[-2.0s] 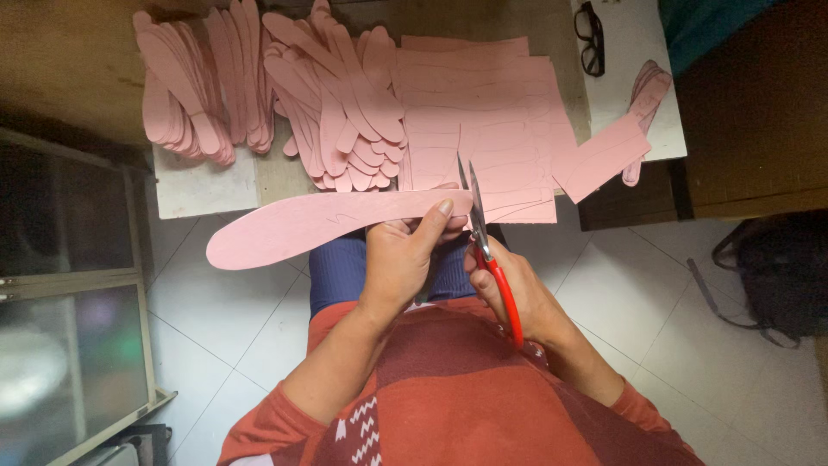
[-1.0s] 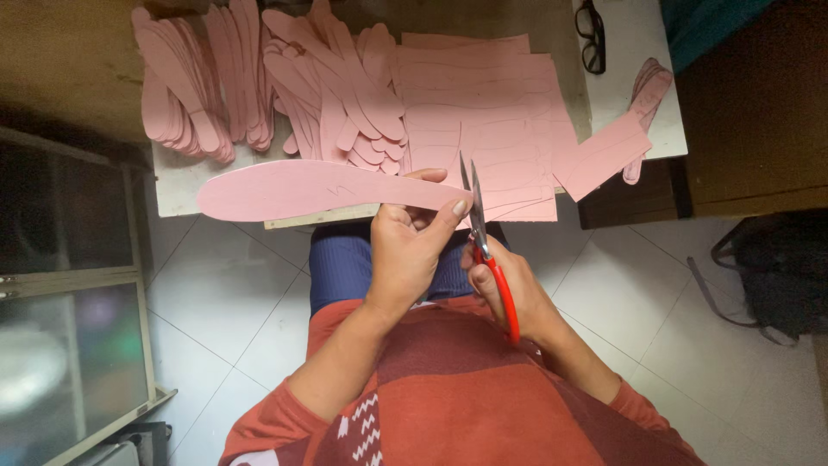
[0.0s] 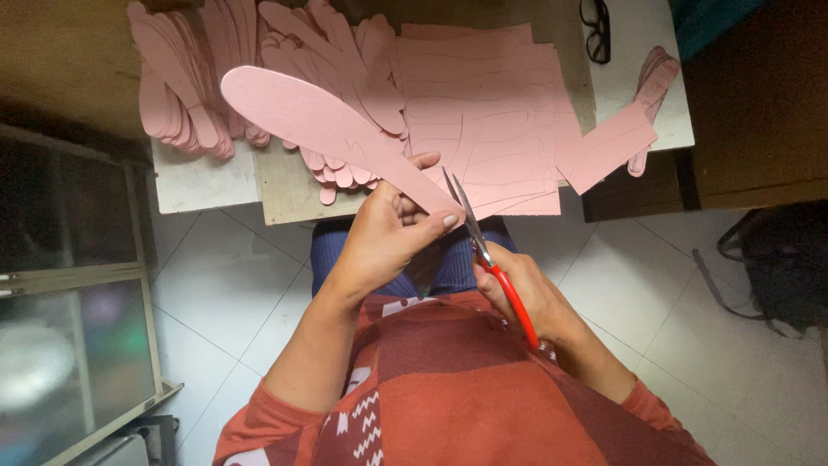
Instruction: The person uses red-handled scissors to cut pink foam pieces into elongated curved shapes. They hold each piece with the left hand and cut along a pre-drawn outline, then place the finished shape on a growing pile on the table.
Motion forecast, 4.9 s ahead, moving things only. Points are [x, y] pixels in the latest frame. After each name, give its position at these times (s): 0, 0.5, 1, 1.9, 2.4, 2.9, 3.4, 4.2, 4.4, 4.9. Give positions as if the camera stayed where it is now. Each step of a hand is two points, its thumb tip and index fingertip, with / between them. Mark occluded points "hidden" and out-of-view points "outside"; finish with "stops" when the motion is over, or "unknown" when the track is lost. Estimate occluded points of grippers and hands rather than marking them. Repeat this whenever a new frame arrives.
red-handled scissors: [485, 256] [489, 252] [474, 266] [490, 273] [492, 274] [491, 264] [480, 264] [492, 269] [500, 271] [502, 275]
rounded pink foam insole shape: [344, 137] [375, 125] [373, 74] stops
square-ended pink foam strip: [442, 150] [442, 150] [442, 150] [464, 151] [522, 211] hidden hidden hidden hidden hidden
left hand: [450, 218]/[435, 156] [442, 227]/[439, 168] [420, 180]/[400, 151] [449, 192]/[437, 181] [460, 203]/[440, 171] [455, 214]/[425, 185] [445, 217]/[407, 189] [455, 224]/[424, 188] [465, 233]/[434, 195] [461, 232]/[437, 191]
right hand: [476, 271]/[483, 277] [477, 264]/[490, 275] [462, 289]/[498, 293] [475, 286]/[484, 293] [485, 301]/[459, 268] [489, 290]/[457, 251] [480, 292]/[455, 272] [493, 295]/[466, 281] [506, 298]/[469, 282] [511, 305]/[497, 311]

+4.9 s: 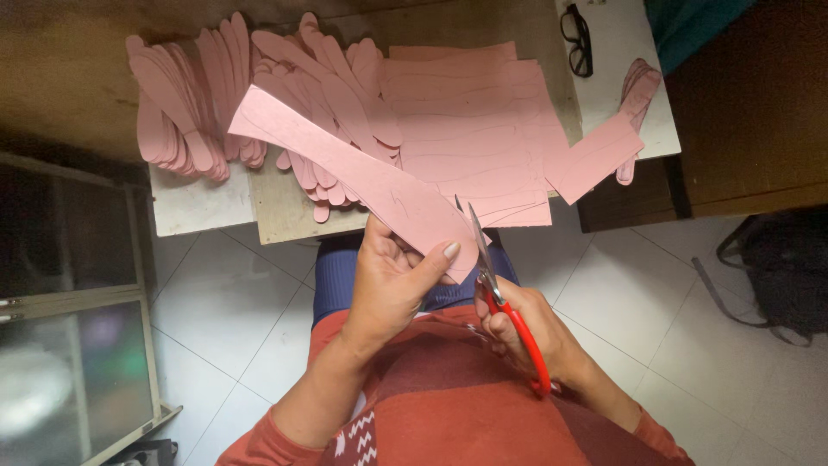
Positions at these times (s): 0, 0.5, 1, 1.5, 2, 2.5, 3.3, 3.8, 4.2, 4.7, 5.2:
red-handled scissors: [492, 287] [494, 288] [493, 289] [494, 286] [505, 263] [505, 276] [495, 218] [494, 224] [492, 226] [491, 232] [496, 259]
square-ended pink foam strip: [358, 175] [359, 166] [370, 165] [372, 163] [399, 172] [412, 228] [450, 275] [447, 281] [445, 283] [428, 281] [401, 292]
left hand: [449, 246]/[425, 206] [443, 243]/[419, 202] [443, 242]/[429, 206] [438, 235]/[423, 197] [451, 243]/[441, 206] [387, 196]/[361, 155] [458, 220]/[466, 171] [461, 230]/[471, 182] [460, 230]/[468, 183] [450, 235]/[465, 186] [433, 252]/[455, 221]
right hand: [499, 317]/[489, 323] [486, 303]/[499, 322] [488, 311]/[480, 306] [483, 299]/[494, 316] [501, 273]/[486, 294] [488, 295]/[486, 301] [498, 244]/[469, 229] [484, 247]/[472, 230] [483, 257]/[471, 221] [491, 260]/[478, 259] [490, 286]/[501, 290]

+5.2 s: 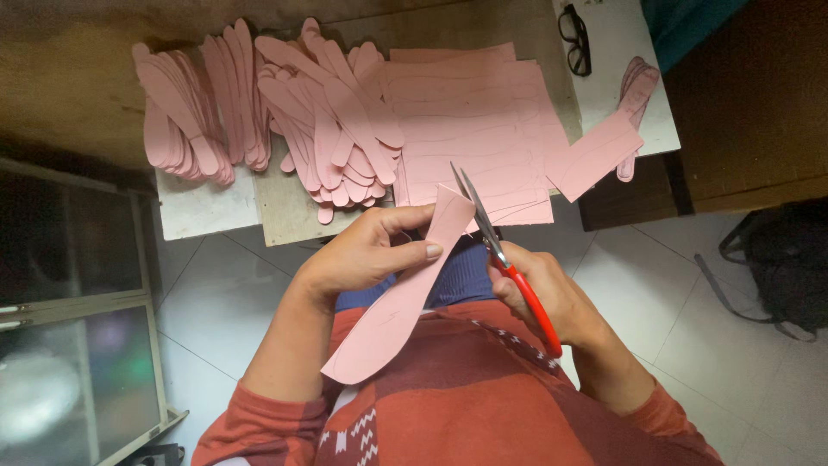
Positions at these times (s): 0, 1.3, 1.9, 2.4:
red-handled scissors: [499, 256] [494, 222] [471, 256] [475, 262]
square-ended pink foam strip: [406, 290] [332, 236] stops
left hand: [437, 250]/[459, 219] [420, 211]/[424, 185] [423, 217]/[428, 191] [425, 218]/[432, 191]
right hand: [494, 282]/[505, 287] [497, 243]/[455, 239] [480, 288]/[450, 281] [482, 292]/[462, 287]

